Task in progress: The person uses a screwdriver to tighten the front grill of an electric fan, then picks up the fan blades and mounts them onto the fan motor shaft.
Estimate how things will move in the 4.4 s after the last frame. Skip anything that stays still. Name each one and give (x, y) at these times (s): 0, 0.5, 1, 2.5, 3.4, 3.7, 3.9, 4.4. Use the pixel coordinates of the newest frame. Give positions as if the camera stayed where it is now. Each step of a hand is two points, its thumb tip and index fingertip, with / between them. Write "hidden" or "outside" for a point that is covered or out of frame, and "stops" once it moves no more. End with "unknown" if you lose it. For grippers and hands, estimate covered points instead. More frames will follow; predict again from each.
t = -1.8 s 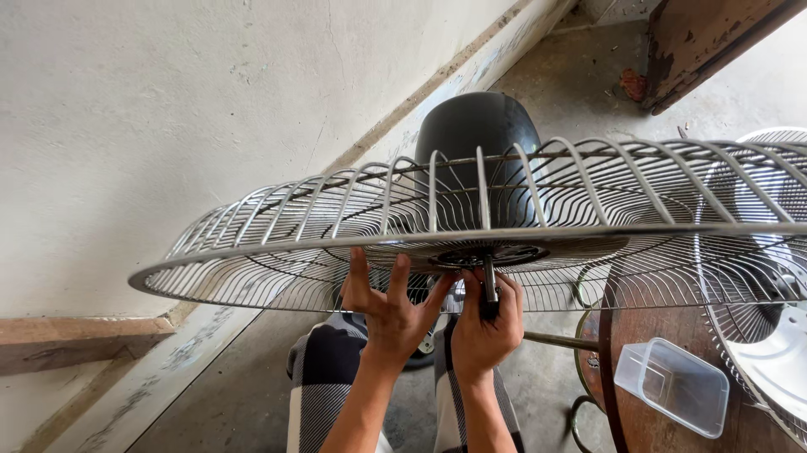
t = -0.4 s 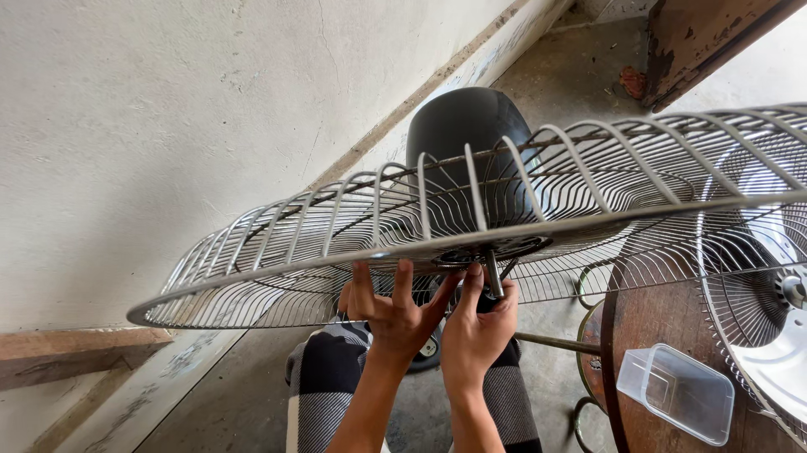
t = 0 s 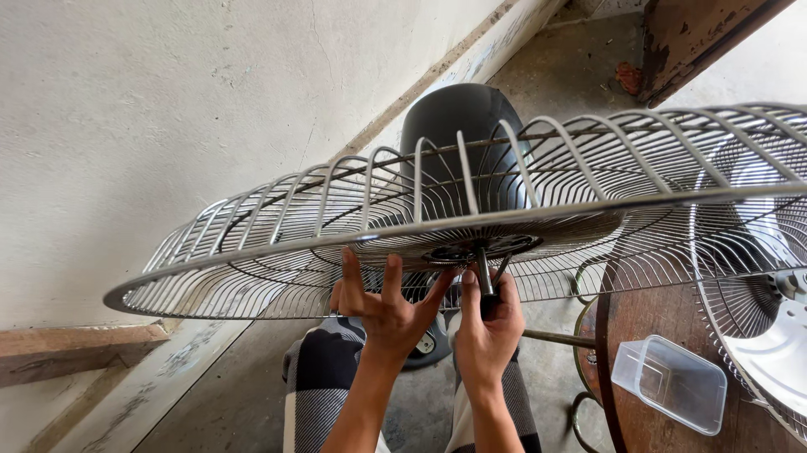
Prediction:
black-handled screwdriver: (489, 298) (491, 295) (492, 321) (489, 320) (498, 314) (496, 310) (501, 309) (505, 308)
wire rear fan grille: (477, 232) (475, 230) (481, 229) (478, 229) (468, 246) (472, 248) (476, 245) (480, 236)
left hand: (454, 275)/(391, 260) (450, 278)/(435, 274) (459, 274)/(396, 260) (461, 271)/(400, 272) (456, 283)/(409, 285) (459, 275)/(415, 276) (457, 272)/(416, 276) (429, 292)/(401, 290)
right hand: (471, 274)/(468, 278) (478, 293)/(480, 273) (483, 324)/(491, 298) (476, 316)/(493, 294) (511, 306)/(499, 291) (493, 316)/(506, 304) (495, 312)/(505, 296) (502, 313)/(507, 290)

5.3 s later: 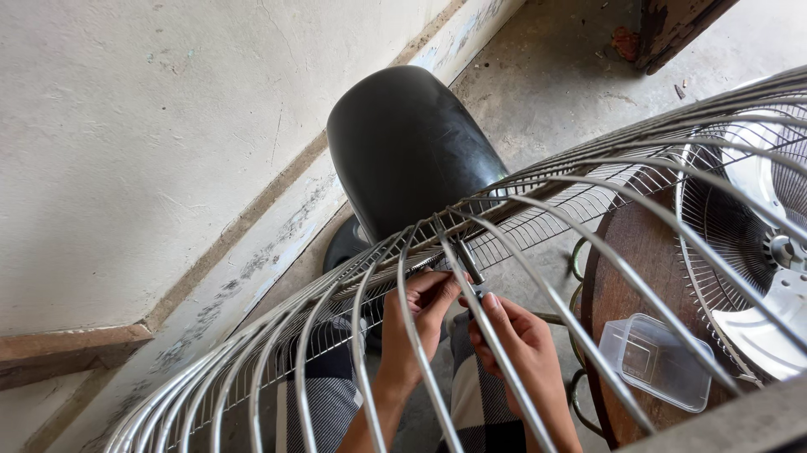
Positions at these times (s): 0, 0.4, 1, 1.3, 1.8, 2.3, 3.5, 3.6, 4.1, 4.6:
black-handled screwdriver: (478, 299) (472, 305) (470, 314) (472, 317) (478, 317) (481, 323) (481, 319) (479, 320) stops
left hand: (457, 284)/(466, 279) (453, 280)/(461, 278) (465, 306)/(474, 305) (467, 304)/(469, 301) (468, 299)/(468, 293) (466, 302)/(481, 294) (461, 309)/(476, 295) (463, 310)/(482, 294) (465, 307)/(473, 298) (469, 305)/(465, 297)
right hand: (491, 298)/(467, 307) (478, 330)/(483, 310) (482, 329)/(477, 325) (490, 325)/(477, 320) (485, 357)/(495, 330) (497, 354)/(494, 332) (488, 363)/(500, 341) (488, 365)/(500, 343) (499, 365)/(497, 344) (508, 364)/(498, 352)

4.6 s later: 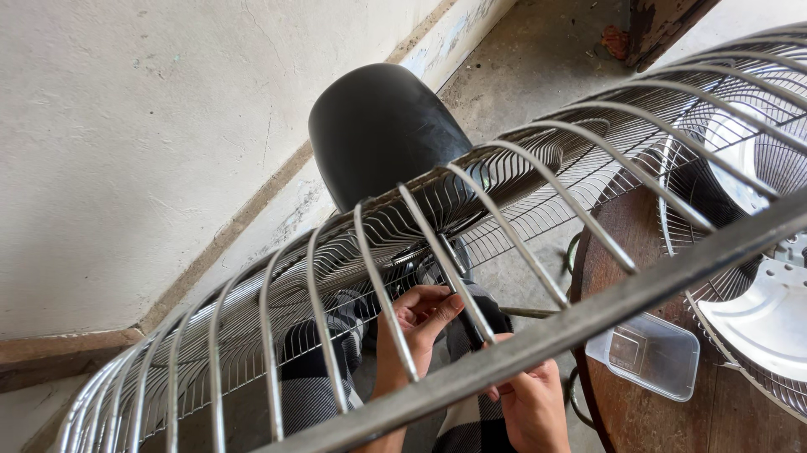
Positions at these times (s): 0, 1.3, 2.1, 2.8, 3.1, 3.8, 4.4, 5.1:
right hand: (499, 359)/(489, 347) (480, 352)/(484, 331) (492, 348)/(481, 334) (494, 344)/(483, 361) (491, 338)/(473, 356) (477, 348)/(490, 341) (482, 349)/(474, 332) (490, 339)/(478, 356)

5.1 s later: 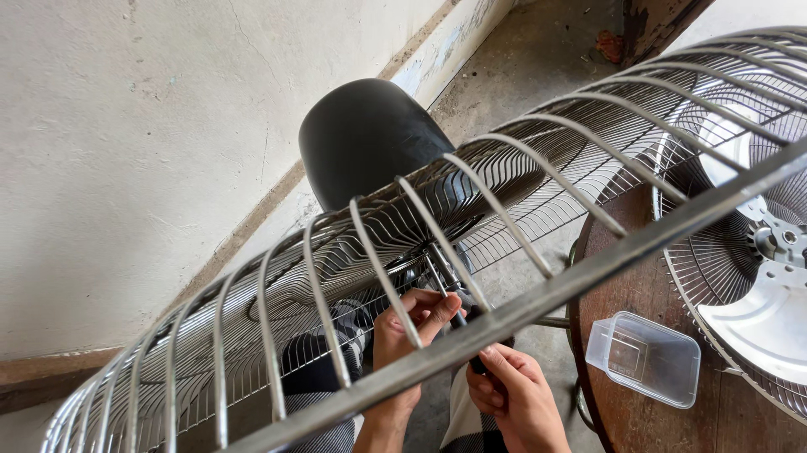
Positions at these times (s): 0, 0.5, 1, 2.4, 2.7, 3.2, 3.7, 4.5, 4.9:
left hand: (453, 308)/(453, 309) (455, 306)/(457, 306) (447, 320)/(453, 302) (450, 308)/(458, 298) (455, 306)/(455, 295) (458, 313)/(456, 297) (451, 305)/(464, 294) (456, 303)/(457, 300) (446, 311)/(470, 300)
right hand: (489, 349)/(478, 367) (489, 339)/(468, 361) (490, 337)/(465, 363) (492, 348)/(474, 370) (493, 346)/(478, 327) (479, 349)/(484, 333) (481, 343)/(472, 336) (484, 337)/(459, 342) (485, 337)/(454, 347)

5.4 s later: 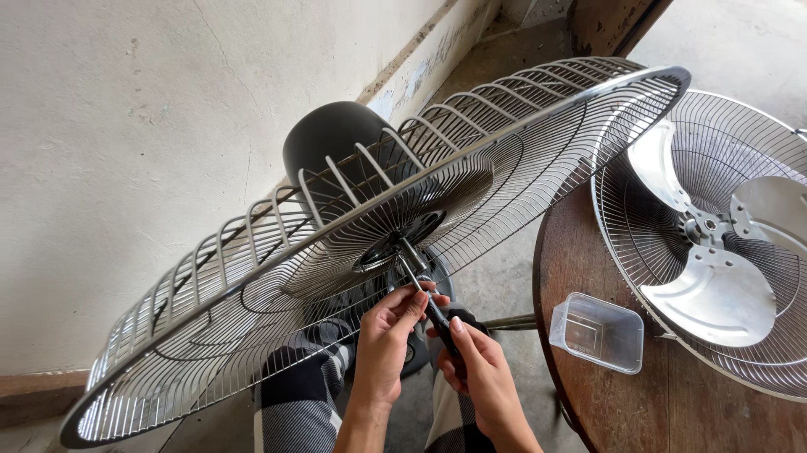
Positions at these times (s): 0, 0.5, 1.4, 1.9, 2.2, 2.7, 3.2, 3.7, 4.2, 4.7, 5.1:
black-handled screwdriver: (438, 321) (436, 319) (439, 318) (438, 316) (436, 317) (436, 318) (440, 307) (442, 304) (440, 313) stops
left hand: (421, 296)/(436, 289) (428, 293)/(432, 291) (431, 290)/(431, 291) (419, 290)/(438, 286) (421, 290)/(436, 281) (422, 291)/(430, 281) (407, 306)/(423, 297) (428, 304)/(432, 289) (427, 298)/(434, 286) (433, 289)/(431, 292) (425, 290)/(443, 286)
right hand: (459, 323)/(431, 336) (449, 337)/(436, 352) (469, 326)/(443, 362) (468, 332)/(447, 366) (464, 329)/(452, 373) (447, 339)/(449, 339) (463, 329)/(455, 358) (466, 320)/(454, 359) (446, 343)/(459, 326) (448, 338)/(444, 333) (449, 328)/(439, 349)

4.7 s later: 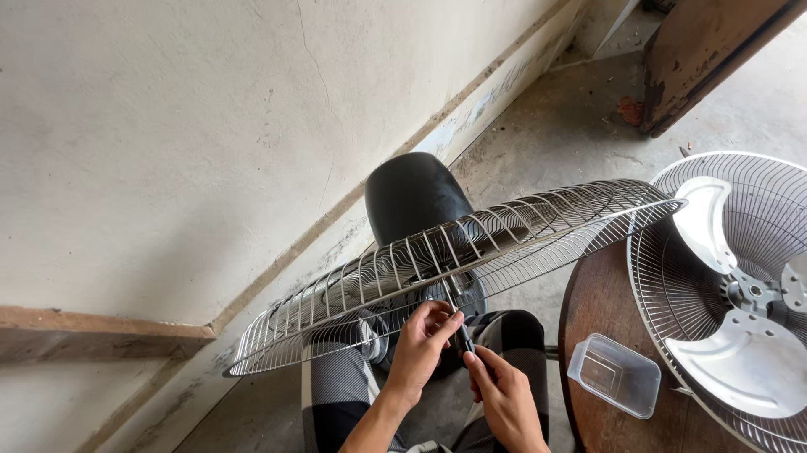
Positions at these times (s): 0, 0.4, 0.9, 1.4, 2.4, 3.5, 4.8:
left hand: (461, 314)/(459, 315) (454, 314)/(470, 313) (458, 314)/(467, 316) (460, 314)/(466, 320) (455, 312)/(478, 309) (459, 310)/(472, 315) (466, 305)/(462, 315)
right hand: (468, 358)/(465, 351) (470, 349)/(459, 365) (477, 349)/(459, 364) (483, 345)/(466, 365) (477, 351)/(481, 349) (484, 343)/(466, 353) (480, 343)/(464, 349)

